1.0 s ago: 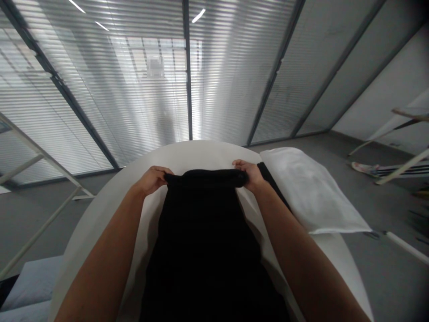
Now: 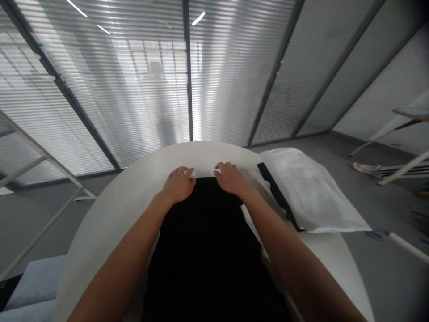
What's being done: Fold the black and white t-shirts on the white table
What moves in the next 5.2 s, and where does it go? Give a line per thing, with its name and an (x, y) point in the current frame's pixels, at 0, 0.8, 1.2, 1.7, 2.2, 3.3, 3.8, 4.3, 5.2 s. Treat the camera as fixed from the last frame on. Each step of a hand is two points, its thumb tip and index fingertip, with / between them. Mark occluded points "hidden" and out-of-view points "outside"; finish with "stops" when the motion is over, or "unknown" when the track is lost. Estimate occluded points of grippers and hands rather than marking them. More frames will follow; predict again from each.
black t-shirt: (209, 250) (208, 251) (207, 251) (207, 243) (208, 245) (211, 261) (211, 261) (211, 261) (212, 266)
left hand: (194, 181)/(194, 171) (178, 185)/(177, 183) (174, 187)/(174, 181) (174, 168)/(171, 159) (168, 177)/(169, 169) (196, 187)/(191, 176) (175, 196)/(169, 183) (172, 199)/(170, 185) (169, 210)/(164, 187)

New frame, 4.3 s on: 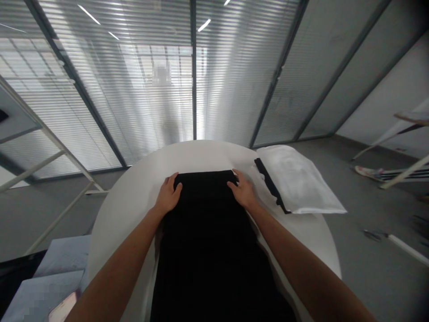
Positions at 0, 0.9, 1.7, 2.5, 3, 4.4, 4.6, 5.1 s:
left hand: (180, 183)/(178, 173) (178, 191)/(174, 174) (178, 189)/(175, 179) (167, 182)/(170, 183) (197, 196)/(198, 180) (178, 189)/(177, 183) (178, 187)/(176, 182) (175, 192)/(171, 189)

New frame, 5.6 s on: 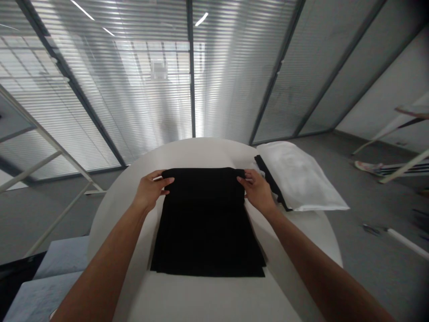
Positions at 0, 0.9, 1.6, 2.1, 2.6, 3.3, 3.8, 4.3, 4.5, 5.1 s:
black t-shirt: (205, 222) (206, 207) (205, 208) (205, 208) (203, 209) (212, 230) (321, 146) (304, 170) (344, 170) (344, 170)
left hand: (176, 178)/(171, 172) (175, 184)/(181, 187) (202, 200)/(197, 185) (170, 186)/(170, 183) (163, 187)/(166, 182) (163, 189)/(165, 182) (164, 189)/(166, 182) (164, 189)/(165, 182) (164, 190)/(166, 182) (190, 215)/(190, 198)
right hand: (239, 178)/(241, 173) (240, 191)/(235, 194) (212, 199)/(212, 185) (233, 189)/(230, 182) (222, 185)/(216, 180) (214, 207)/(216, 201) (337, 124)/(326, 129) (308, 154)/(317, 150) (305, 155)/(314, 144) (221, 214)/(218, 196)

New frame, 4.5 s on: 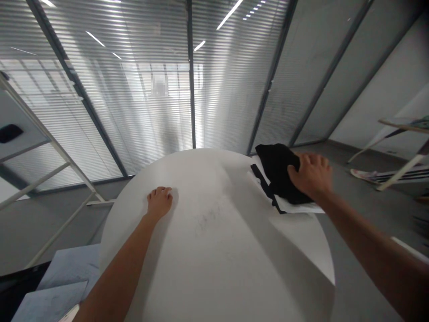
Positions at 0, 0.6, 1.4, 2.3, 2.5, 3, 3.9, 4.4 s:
left hand: (170, 196)/(171, 190) (193, 219)/(193, 203) stops
right hand: (290, 163)/(297, 154) (221, 217)/(218, 201) stops

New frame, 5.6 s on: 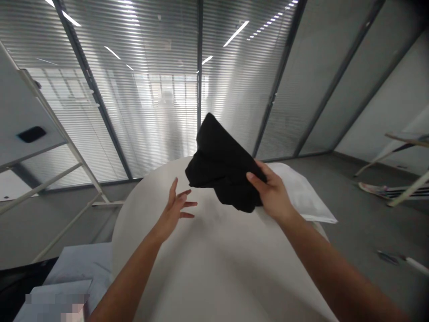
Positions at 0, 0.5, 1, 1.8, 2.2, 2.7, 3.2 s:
black t-shirt: (225, 165) (147, 203) (155, 233) (161, 215) (159, 226) (163, 218) (160, 221)
left hand: (185, 193)/(175, 179) (137, 212)/(135, 205) (130, 232)/(121, 238) (164, 241)/(163, 236) (158, 250)/(160, 254) (160, 235)/(160, 229) (154, 239)/(160, 229)
right hand: (249, 172)/(248, 159) (176, 199)/(166, 186) (173, 218)/(165, 209) (185, 179)/(184, 181) (186, 203)/(180, 193) (184, 174)/(185, 172) (178, 184)/(175, 185)

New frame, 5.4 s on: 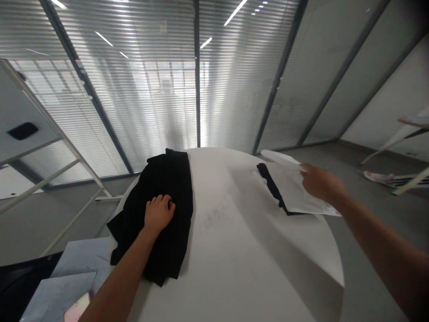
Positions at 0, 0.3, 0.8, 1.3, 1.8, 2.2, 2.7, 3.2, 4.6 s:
white t-shirt: (297, 185) (290, 172) (208, 178) (160, 205) (163, 219) (161, 221) (159, 222) (161, 210) (163, 197)
left hand: (171, 203)/(170, 201) (171, 201)/(171, 197) (177, 171)/(177, 165) (129, 187)/(127, 187) (157, 208)/(157, 204) (158, 210)/(159, 207) (160, 214)/(160, 208) (164, 218)/(161, 209) (165, 214)/(161, 204)
right hand: (302, 173)/(300, 167) (303, 159)/(297, 154) (250, 147)/(236, 138) (183, 158)/(177, 154) (177, 198)/(174, 187) (177, 184)/(179, 183) (179, 197)/(171, 196) (179, 168)/(176, 162) unknown

